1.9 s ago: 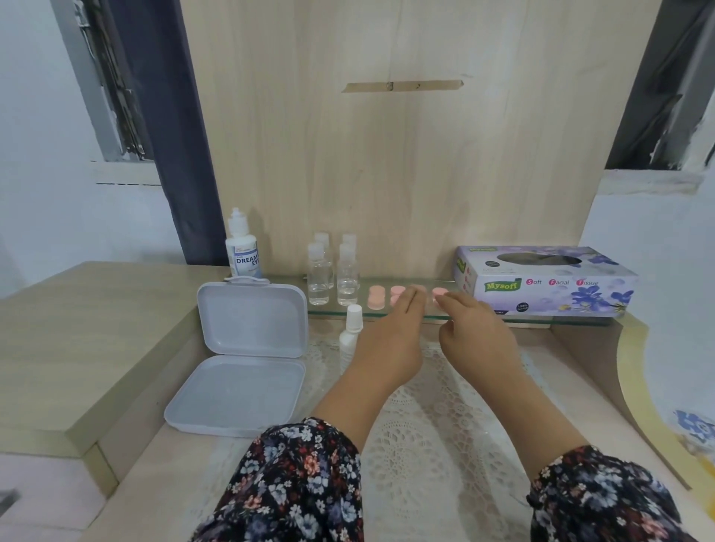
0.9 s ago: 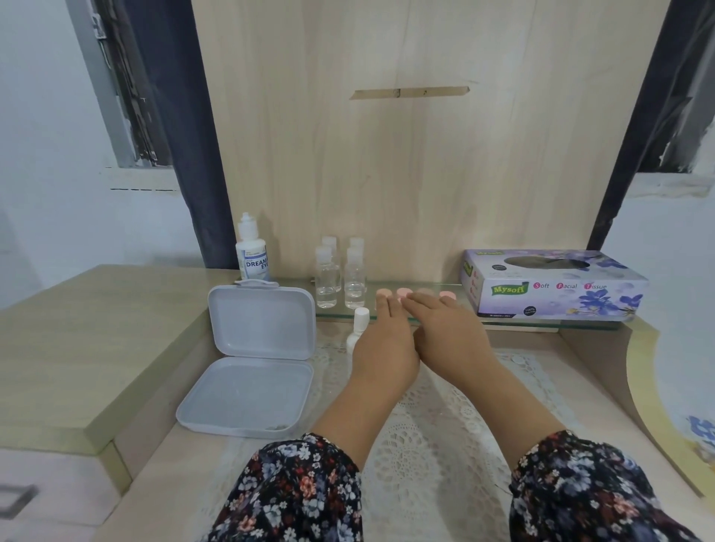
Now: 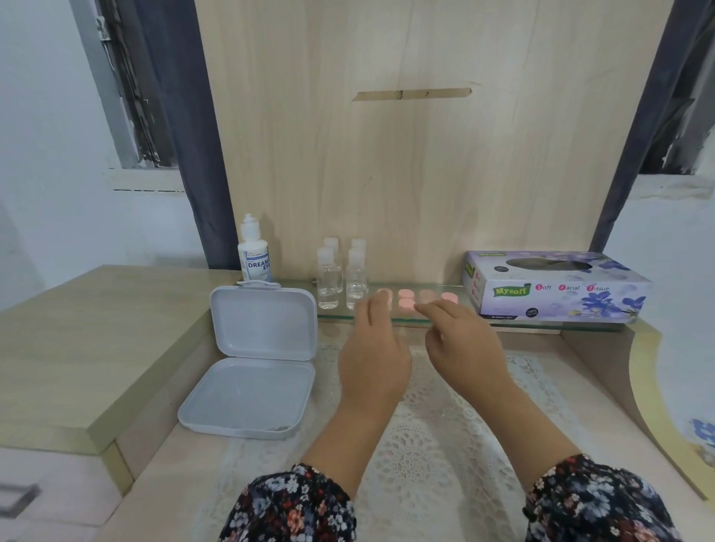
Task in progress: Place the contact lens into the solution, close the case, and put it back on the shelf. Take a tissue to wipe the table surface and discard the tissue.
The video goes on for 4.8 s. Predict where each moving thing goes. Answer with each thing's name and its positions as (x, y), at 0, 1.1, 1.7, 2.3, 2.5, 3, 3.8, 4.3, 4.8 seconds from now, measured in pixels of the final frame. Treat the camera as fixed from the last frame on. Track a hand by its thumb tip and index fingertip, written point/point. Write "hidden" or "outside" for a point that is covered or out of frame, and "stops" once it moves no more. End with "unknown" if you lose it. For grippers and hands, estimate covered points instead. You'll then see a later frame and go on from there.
plain white solution bottle: hidden (407, 366) (406, 362) (293, 228) (288, 238) (300, 264) stops
left hand: (387, 334)/(384, 291) (411, 389)/(407, 346) (415, 379)/(405, 348) (309, 229)/(284, 209) (299, 240)/(276, 225) (308, 275)/(293, 261) (416, 248)/(418, 247) (505, 284)/(499, 286) (503, 282)/(500, 279)
right hand: (440, 331)/(419, 309) (444, 351)/(435, 345) (433, 339)/(423, 331) (381, 279)/(370, 250) (376, 279)/(361, 250) (373, 281)/(360, 253) (500, 263)/(498, 261) (517, 264)/(517, 277) (510, 267)/(529, 278)

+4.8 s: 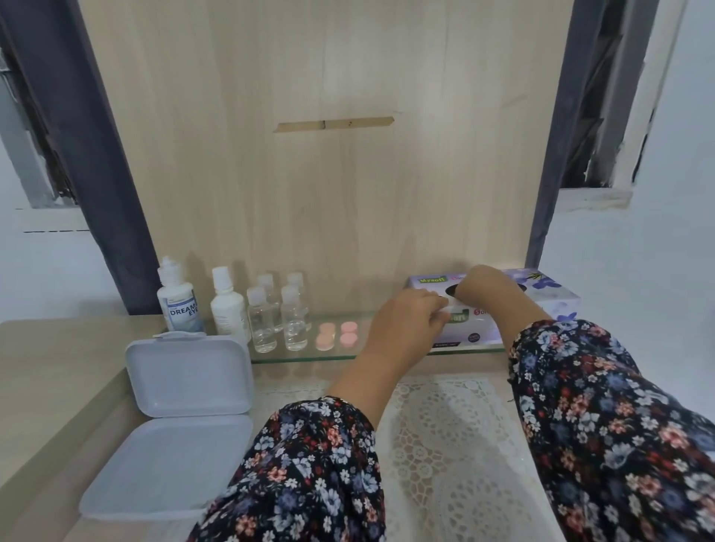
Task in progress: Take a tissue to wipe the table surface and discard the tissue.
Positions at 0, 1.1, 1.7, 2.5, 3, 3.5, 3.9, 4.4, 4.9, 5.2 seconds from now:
white tissue: hidden (457, 290) (453, 273) (375, 424) (372, 403) (400, 433) (342, 411) (320, 421) (406, 456) (303, 408)
left hand: (442, 309)/(440, 305) (442, 306)/(445, 298) (417, 293)/(438, 290) (347, 392)/(350, 408) (332, 409)/(337, 395) (396, 445)/(411, 433) (337, 441)/(354, 393) (320, 441)/(332, 404) (406, 496)/(421, 457) (347, 434)/(323, 401)
right hand: (453, 289)/(471, 299) (464, 281)/(474, 255) (482, 245)/(468, 254) (389, 429)/(389, 362) (409, 388)/(397, 389) (414, 417)/(414, 394) (433, 415)/(422, 400) (435, 418)/(421, 403) (441, 402)/(437, 391) (441, 404)/(438, 391)

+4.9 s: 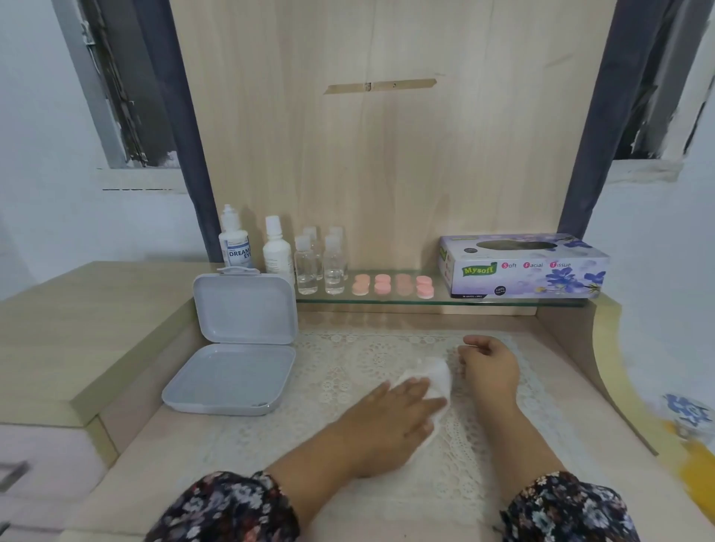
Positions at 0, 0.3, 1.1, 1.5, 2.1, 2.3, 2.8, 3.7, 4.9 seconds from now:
white tissue: (430, 386) (339, 345) (347, 345) (447, 389) (390, 345) (444, 365) (333, 341) (366, 361) (200, 391)
left hand: (429, 415)/(444, 389) (377, 368)/(356, 343) (383, 369)/(363, 343) (460, 442)/(472, 414) (416, 369)/(411, 343) (467, 403)/(467, 375) (361, 358)/(352, 336) (359, 361)/(364, 359) (200, 391)/(210, 371)
right hand: (465, 349)/(462, 339) (464, 351)/(462, 339) (477, 338)/(467, 336) (477, 337)/(467, 339) (478, 338)/(465, 340) (480, 340)/(469, 339) (479, 338)/(468, 337) (437, 352)/(427, 333) (217, 370)/(214, 376)

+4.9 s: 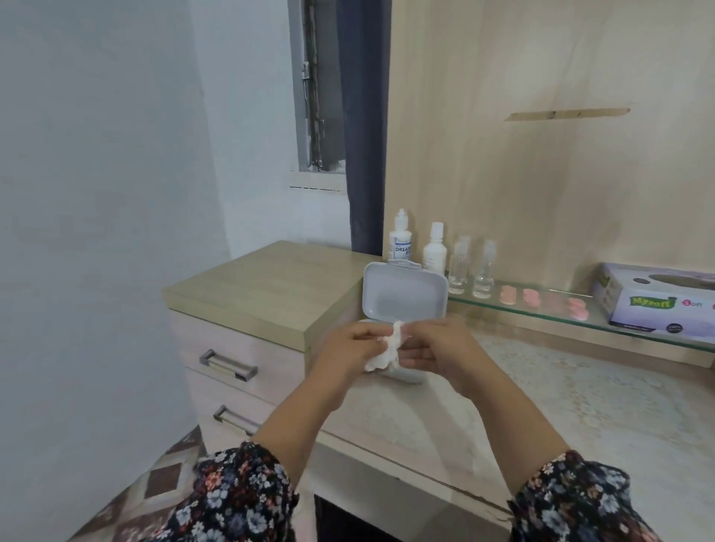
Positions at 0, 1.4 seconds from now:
white tissue: (384, 348) outside
left hand: (382, 348)/(392, 334) outside
right hand: (399, 335)/(396, 339) outside

